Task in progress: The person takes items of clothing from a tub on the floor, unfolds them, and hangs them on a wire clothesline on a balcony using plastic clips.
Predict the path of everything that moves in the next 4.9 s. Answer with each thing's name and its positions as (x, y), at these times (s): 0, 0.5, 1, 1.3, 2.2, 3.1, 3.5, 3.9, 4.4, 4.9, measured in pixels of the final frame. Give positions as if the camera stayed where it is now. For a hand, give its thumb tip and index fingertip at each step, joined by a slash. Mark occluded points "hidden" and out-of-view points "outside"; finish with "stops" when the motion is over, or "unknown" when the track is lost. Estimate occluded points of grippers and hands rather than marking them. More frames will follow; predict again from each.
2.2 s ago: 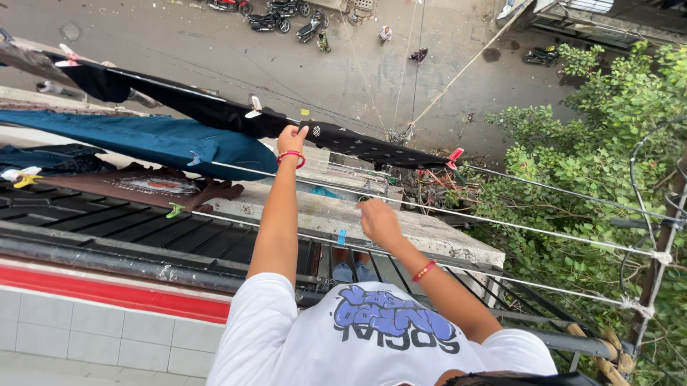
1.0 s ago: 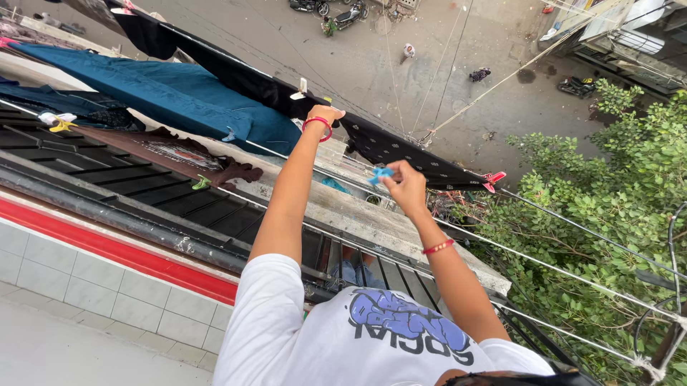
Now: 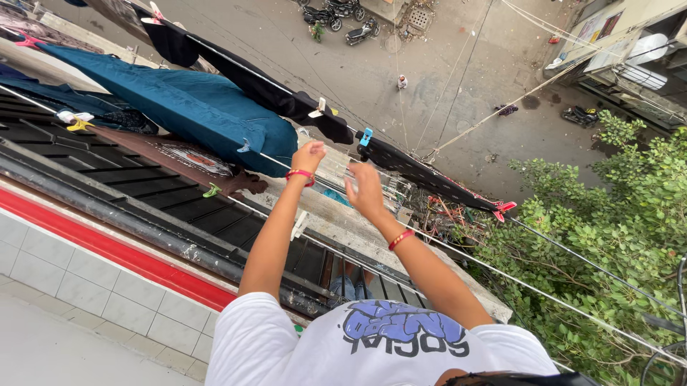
blue plastic clip: (366, 137) (366, 137) (352, 152) (353, 150) (311, 191) (295, 250) (295, 251) (301, 252) (312, 245) (340, 229)
cream plastic clip: (303, 224) (300, 228) (336, 196) (364, 171) (365, 152) (358, 163) (351, 164) (346, 163) (346, 140) (346, 140)
black dotted garment: (424, 177) (424, 177) (424, 177) (424, 177) (430, 203) (416, 211) (417, 208) (417, 204) (405, 181) (405, 181)
left hand: (326, 150)/(322, 142) (284, 230)/(281, 223) (346, 162)/(356, 136) (350, 154)/(359, 136) (311, 196)/(301, 177) (299, 251)/(284, 235) (300, 253)/(285, 237) (307, 252)/(292, 235) (308, 243)/(302, 224) (332, 215)/(334, 208)
right hand: (345, 179)/(350, 167) (285, 221)/(290, 223) (303, 220)/(304, 221) (374, 167)/(378, 161) (366, 165)/(374, 139) (357, 154)/(363, 148) (353, 169)/(366, 135) (347, 167)/(354, 136) (418, 231)/(434, 214) (458, 242)/(474, 232)

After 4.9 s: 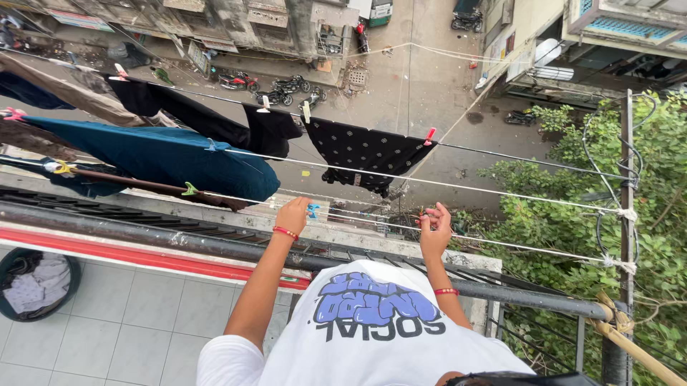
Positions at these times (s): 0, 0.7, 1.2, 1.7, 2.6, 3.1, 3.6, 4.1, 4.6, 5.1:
blue plastic clip: (312, 210) (376, 238) stops
left hand: (309, 212)/(310, 204) (321, 232)/(318, 198) (324, 301)/(305, 293) outside outside outside outside outside outside outside
right hand: (425, 216)/(437, 204) (441, 237)/(452, 218) (427, 221)/(426, 204) (307, 283)/(299, 271) outside (46, 353)/(37, 352) outside outside outside (84, 321)/(92, 309)

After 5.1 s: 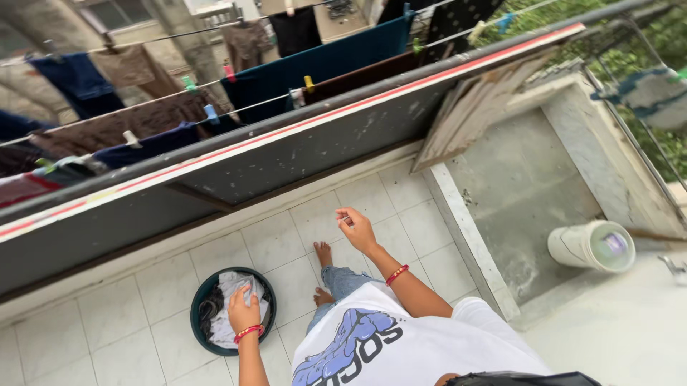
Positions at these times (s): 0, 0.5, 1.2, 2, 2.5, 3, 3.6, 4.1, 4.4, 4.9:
cream plastic clip: (477, 31) (477, 31) (477, 31) (477, 31) outside outside outside outside (353, 124) (341, 228)
left hand: (254, 290)/(247, 281) (363, 155)/(364, 145) (442, 44)/(437, 38) (427, 51)/(417, 73) (422, 42)/(422, 48) (417, 27)/(415, 28) (405, 15)/(404, 15) (345, 54)/(341, 53) (299, 165)/(290, 163) (311, 241)/(292, 235)
right hand: (340, 222)/(338, 212) (482, 210)/(485, 207) (483, 82)/(488, 73) (443, 65)/(454, 64) (440, 66)/(450, 67) (443, 57)/(450, 63) (439, 60)/(445, 65) (439, 56)/(446, 56) (446, 35)/(438, 36) (318, 233)/(307, 230)

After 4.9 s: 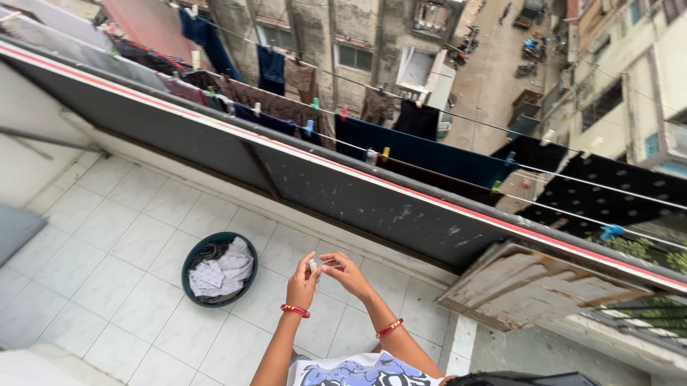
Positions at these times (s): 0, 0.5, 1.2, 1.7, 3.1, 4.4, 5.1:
cream plastic clip: (315, 265) (168, 315) (83, 207) outside outside (155, 5) (129, 27)
black plastic clip: hidden hidden (83, 22) (83, 22) (83, 22) (189, 24) (160, 13)
left hand: (320, 271)/(312, 254) (234, 301)/(213, 282) (121, 318)/(103, 317) (25, 258)/(21, 254) (167, 45)/(172, 41) (234, 67)/(238, 61) (220, 63)/(227, 57)
right hand: (326, 268)/(322, 260) (233, 299)/(231, 293) (179, 198)/(180, 197) (117, 163)/(124, 158) (206, 39)/(210, 38) (226, 79)/(231, 77) (201, 108)/(206, 108)

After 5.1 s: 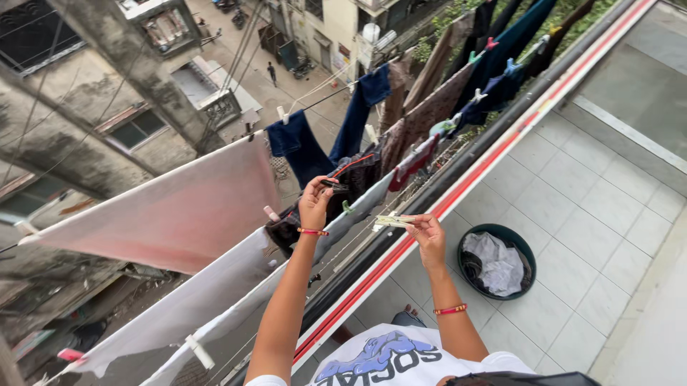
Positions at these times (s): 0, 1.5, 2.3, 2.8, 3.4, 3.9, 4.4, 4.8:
cream plastic clip: (393, 221) (594, 221) (570, 66) (532, 76) (571, 73) (601, 93) (636, 135) (663, 194)
pale pink plastic clip: hidden hidden hidden hidden hidden (558, 44) (561, 25) (527, 75)
left hand: (330, 190)/(326, 178) (600, 228)/(595, 229) (568, 50)/(570, 56) (521, 64)/(519, 67) (558, 63)/(548, 65) (593, 89)/(574, 93) (636, 138)/(613, 140) (675, 208)/(648, 210)
right hand: (409, 227)/(414, 220) (601, 218)/(596, 223) (656, 27)/(643, 31) (517, 51)/(512, 54) (508, 84)/(511, 87) (518, 74)/(507, 75) (514, 51)/(509, 43) (497, 90)/(479, 83)

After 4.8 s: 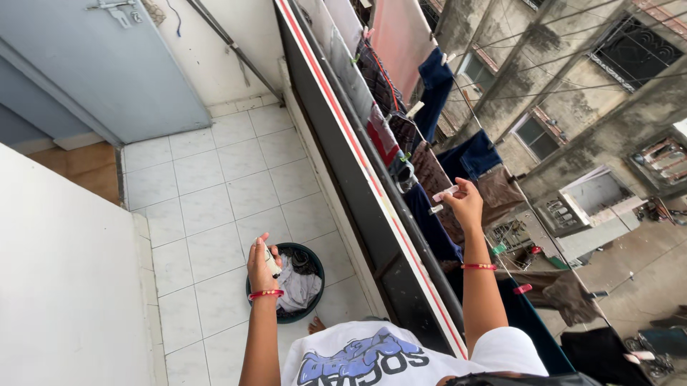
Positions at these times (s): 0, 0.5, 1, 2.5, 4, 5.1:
cream plastic clip: (272, 263) (247, 199) (249, 150) (230, 196) (196, 316) hidden
pale pink plastic clip: (445, 193) (394, 79) (371, 41) outside hidden hidden
white patterned garment: (296, 287) (296, 287) (296, 287) (296, 287) (255, 256) (224, 274)
left hand: (257, 240)/(268, 235) (233, 178)/(244, 179) (242, 132)/(251, 137) (217, 182)/(231, 181) (201, 307)/(202, 308) (210, 289)/(214, 274)
right hand: (444, 194)/(456, 180) (392, 86)/(406, 71) (374, 47)/(381, 38) (316, 119)/(317, 112) (220, 256)/(229, 255) (214, 294)/(215, 291)

